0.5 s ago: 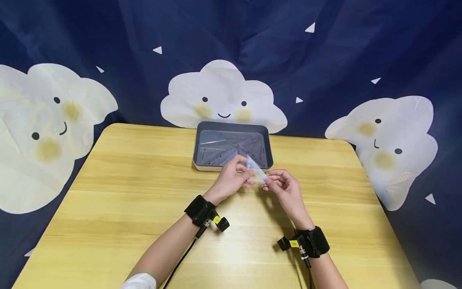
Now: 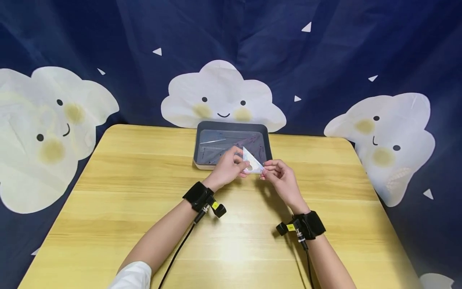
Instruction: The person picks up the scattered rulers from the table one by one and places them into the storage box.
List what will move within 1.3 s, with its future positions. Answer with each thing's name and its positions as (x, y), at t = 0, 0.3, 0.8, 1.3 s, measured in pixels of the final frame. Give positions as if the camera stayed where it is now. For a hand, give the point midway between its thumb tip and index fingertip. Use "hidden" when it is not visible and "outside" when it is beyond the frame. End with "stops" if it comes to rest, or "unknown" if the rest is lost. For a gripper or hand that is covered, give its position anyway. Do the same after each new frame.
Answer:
clear triangular ruler: (250, 164) (248, 158) (246, 155) (243, 149)
left hand: (248, 159) (244, 155) (241, 152) (237, 147)
right hand: (264, 169) (261, 163) (259, 157) (255, 150)

